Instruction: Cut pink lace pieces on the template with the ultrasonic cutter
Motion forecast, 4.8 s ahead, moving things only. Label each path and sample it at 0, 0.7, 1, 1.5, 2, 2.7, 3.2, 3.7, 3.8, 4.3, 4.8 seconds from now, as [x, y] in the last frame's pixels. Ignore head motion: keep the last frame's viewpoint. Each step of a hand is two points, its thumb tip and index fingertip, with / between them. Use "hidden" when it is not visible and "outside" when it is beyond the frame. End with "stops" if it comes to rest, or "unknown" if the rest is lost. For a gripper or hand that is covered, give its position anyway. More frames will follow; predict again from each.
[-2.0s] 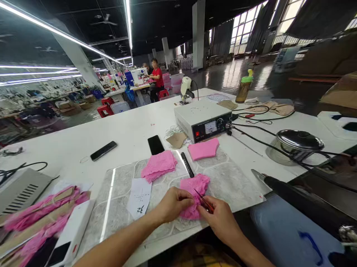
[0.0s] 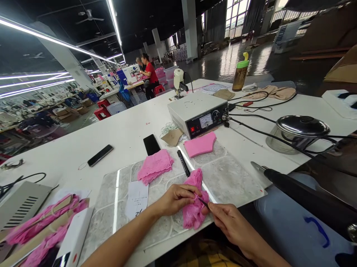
red thread snips: [204, 202] [204, 203] [203, 203] [228, 154] [231, 152] stops
bundle of pink lace pieces: [194, 199] [194, 199] [194, 199] [200, 192] [200, 193] [201, 193] [193, 204] [158, 180] [155, 173] [156, 165] hidden
white paper template: [137, 200] [137, 200] [137, 200] [137, 200] [137, 200] [137, 200] [137, 200] [137, 200] [137, 200] [137, 200] [141, 212]
left hand: [198, 201]/[202, 207] [198, 201]/[201, 209] [198, 201]/[201, 211] [219, 223]/[210, 205] [223, 228]/[212, 205] [213, 212]/[211, 210] [191, 194]/[183, 170] [156, 169]/[155, 170] [145, 160]/[147, 160] [142, 175]/[149, 173] [141, 211]/[144, 204]
right hand: [208, 200]/[203, 217] [206, 200]/[204, 218] [205, 201]/[203, 220] [230, 159]/[230, 150] [218, 166]/[219, 170] [200, 174]/[209, 178] [183, 181]/[186, 177] [169, 193]/[172, 188] [163, 175]/[168, 172] [167, 166]/[166, 167] [172, 170]/[170, 167]

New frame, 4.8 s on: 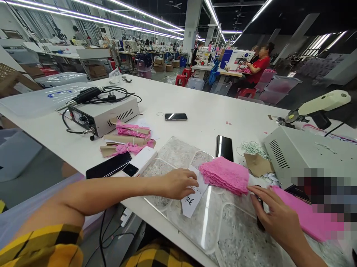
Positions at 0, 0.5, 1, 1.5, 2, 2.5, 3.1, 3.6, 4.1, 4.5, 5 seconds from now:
white paper template: [193, 194] [187, 183] [184, 161] [190, 159] [195, 161] [187, 152] [191, 158] [191, 158] [191, 159] [186, 148] [191, 157]
black marker pen: [260, 214] [260, 214] [260, 214] [260, 214] [260, 214] [260, 214] [258, 208] [169, 135] [171, 138] stops
left hand: [194, 193]/[197, 190] [179, 182]/[185, 178] [183, 172]/[185, 164] [178, 166]/[191, 165] [184, 166]/[197, 168] [199, 167]/[204, 166] [249, 194]/[254, 197] [171, 136]/[169, 133] [173, 160]/[186, 155] [177, 149]/[177, 146] [188, 160]/[192, 153]
right hand: [252, 197]/[246, 188] [277, 218]/[267, 209] [262, 213]/[254, 204] [221, 189]/[216, 176] [208, 168]/[204, 165] [265, 191]/[264, 192] [253, 203]/[245, 189] [253, 185]/[246, 183] [227, 178]/[222, 169] [207, 176]/[204, 160] [205, 171]/[201, 168]

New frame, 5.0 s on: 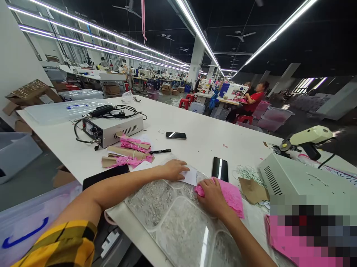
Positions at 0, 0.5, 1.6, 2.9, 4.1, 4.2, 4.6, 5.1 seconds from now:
white paper template: [187, 175] [193, 181] [190, 174] stops
left hand: [184, 179]/[189, 172] [188, 185]/[197, 185] [204, 190]/[208, 188] [212, 190]/[209, 186] [211, 178]/[208, 176] [212, 176]/[210, 176] [209, 171]/[208, 173] [215, 175]/[215, 177]
right hand: [200, 191]/[197, 188] [204, 186]/[203, 186] [231, 204]/[226, 198] [231, 198]/[226, 198] [234, 201]/[228, 198] [234, 202]/[228, 199] [235, 199]/[231, 199] [244, 195]/[240, 195]

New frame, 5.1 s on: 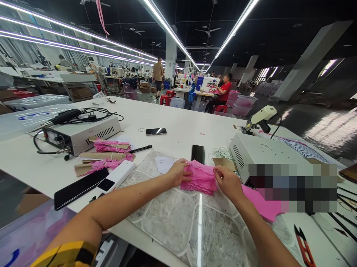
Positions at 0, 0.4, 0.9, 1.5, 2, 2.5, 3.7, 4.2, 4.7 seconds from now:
single pink lace piece: [200, 170] [205, 169] [204, 165] [199, 167] [175, 216] [181, 212] [183, 209] stops
left hand: [191, 160]/[192, 163] [195, 163]/[191, 163] [195, 157]/[196, 160] [183, 162]/[184, 163] [158, 215]/[164, 219] [172, 235]/[182, 242] [178, 241]/[187, 234] [177, 242]/[187, 231] [176, 241]/[185, 229]
right hand: [215, 172]/[213, 172] [222, 176]/[224, 176] [217, 167]/[219, 168] [217, 176]/[219, 176] [200, 230]/[196, 232] [191, 227]/[191, 235] [191, 221]/[196, 229] [188, 226]/[192, 233] [188, 226]/[193, 234]

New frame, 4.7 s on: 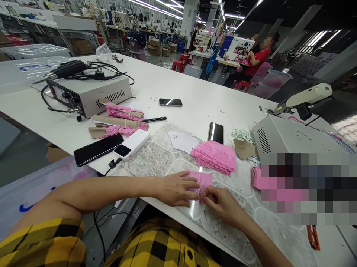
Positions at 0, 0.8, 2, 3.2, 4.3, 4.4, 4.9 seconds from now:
single pink lace piece: [199, 182] [199, 182] [200, 181] [191, 181] stops
left hand: [190, 207]/[198, 199] [191, 207]/[200, 201] [202, 204]/[202, 201] [188, 214]/[176, 213] [186, 180]/[194, 175] [183, 168]/[190, 162] [184, 147]/[189, 150]
right hand: [203, 197]/[207, 204] [202, 195]/[208, 201] [205, 203]/[206, 203] [226, 199]/[219, 196] unknown

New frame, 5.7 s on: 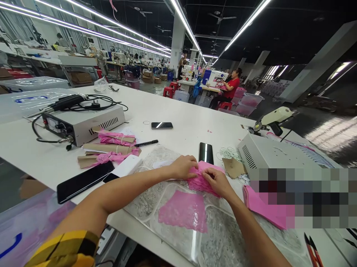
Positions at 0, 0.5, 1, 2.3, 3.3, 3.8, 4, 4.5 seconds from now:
single pink lace piece: hidden [206, 168] [204, 172] [263, 228] [260, 264] [260, 260] stops
left hand: [196, 173]/[197, 170] [195, 166]/[196, 169] [195, 169]/[195, 169] [236, 215]/[238, 210] [228, 254]/[233, 255] [199, 261]/[217, 250] [219, 222]/[223, 225] [253, 202]/[252, 202]
right hand: [202, 172]/[205, 179] [197, 169]/[196, 168] [213, 164]/[210, 167] [292, 257]/outside outside [247, 263]/[239, 258] [274, 222]/[267, 220] [272, 209]/[267, 206]

